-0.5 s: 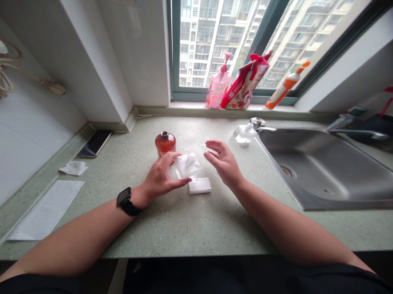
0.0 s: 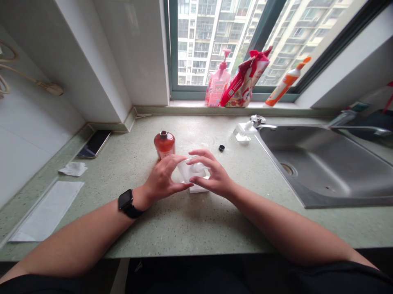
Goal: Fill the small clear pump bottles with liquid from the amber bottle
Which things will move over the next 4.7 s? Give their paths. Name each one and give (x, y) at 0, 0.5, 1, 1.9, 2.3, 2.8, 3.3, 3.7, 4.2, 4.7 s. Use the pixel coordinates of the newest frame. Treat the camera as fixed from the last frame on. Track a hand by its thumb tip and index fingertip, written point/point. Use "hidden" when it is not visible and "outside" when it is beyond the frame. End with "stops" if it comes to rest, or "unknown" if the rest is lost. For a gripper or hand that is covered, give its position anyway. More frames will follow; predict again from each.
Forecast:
clear square bottle: (188, 171) (185, 166) (183, 169) (182, 168) (181, 167) (182, 166) (183, 167) (183, 167) (184, 167) (189, 167)
white pump head with tube: (194, 167) (197, 161) (202, 160) (211, 150) (210, 150) (226, 142) (239, 147) (238, 148) (235, 149) (235, 149)
right hand: (188, 180)/(187, 167) (197, 167)/(199, 160) (198, 165)/(196, 157) (213, 150)/(213, 143) (210, 155)/(209, 147) (223, 145)/(220, 138) (239, 149)/(237, 146) (238, 150)/(236, 149) (233, 141)/(231, 139) (192, 182)/(189, 154)

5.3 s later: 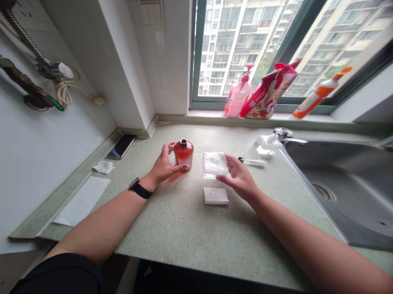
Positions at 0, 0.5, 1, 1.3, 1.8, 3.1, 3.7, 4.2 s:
clear square bottle: (216, 165) (225, 153) (229, 154) (228, 156) (230, 155) (232, 150) (228, 147) (227, 145)
amber bottle: (184, 155) (189, 158) (194, 162) (195, 164) (197, 162) (200, 160) (198, 159) (196, 158)
left hand: (187, 167)/(175, 143) (190, 171)/(187, 150) (192, 174)/(192, 151) (193, 175)/(194, 153) (196, 174)/(196, 151) (203, 175)/(197, 150) (202, 174)/(195, 150) (202, 172)/(193, 149)
right hand: (213, 177)/(216, 157) (223, 166)/(231, 147) (225, 164)/(235, 144) (225, 165)/(232, 145) (227, 163)/(234, 143) (232, 158)/(232, 135) (228, 155)/(226, 131) (226, 153)/(223, 129)

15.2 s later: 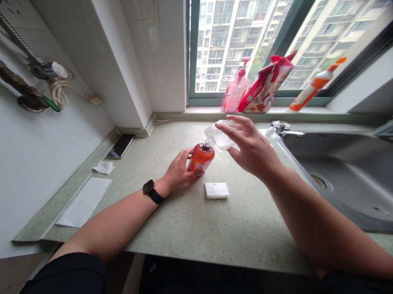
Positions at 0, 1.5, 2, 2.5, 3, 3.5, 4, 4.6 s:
right hand: (233, 144)/(215, 125) (234, 143)/(215, 124) (236, 142)/(217, 124) (235, 142)/(216, 125) (236, 143)/(216, 125) (222, 149)/(215, 125) stops

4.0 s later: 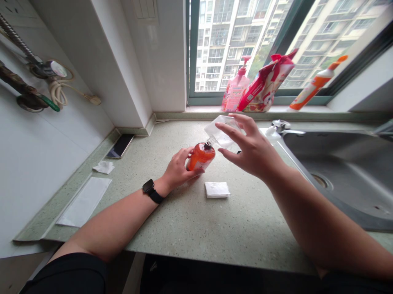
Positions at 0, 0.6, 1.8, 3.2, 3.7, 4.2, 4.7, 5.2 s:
clear square bottle: (221, 132) (220, 132) (218, 130) (215, 130) (215, 130) (215, 130) (213, 130) (210, 132)
right hand: (222, 147)/(214, 124) (223, 147)/(213, 124) (221, 146)/(216, 121) (221, 146)/(225, 113) (222, 147)/(221, 115) (221, 146)/(219, 115) (220, 146)/(216, 117) (220, 147)/(212, 120)

